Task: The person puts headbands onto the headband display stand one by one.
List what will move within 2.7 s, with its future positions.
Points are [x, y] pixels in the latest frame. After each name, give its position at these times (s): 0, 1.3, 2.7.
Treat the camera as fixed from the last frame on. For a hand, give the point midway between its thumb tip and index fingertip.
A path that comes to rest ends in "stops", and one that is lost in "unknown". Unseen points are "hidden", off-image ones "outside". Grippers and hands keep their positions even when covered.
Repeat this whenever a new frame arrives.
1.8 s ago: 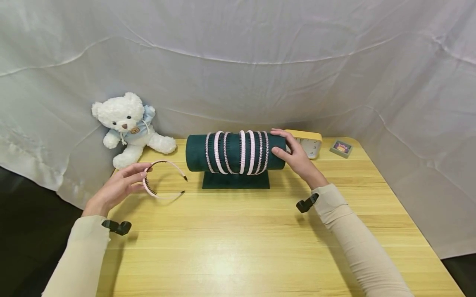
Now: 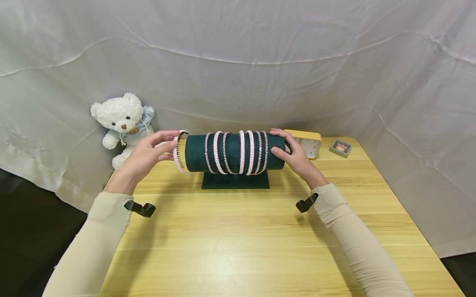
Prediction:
pale pink toothed headband: [176, 155] [186, 153] [201, 152]
left hand: [180, 139] [189, 141] [203, 140]

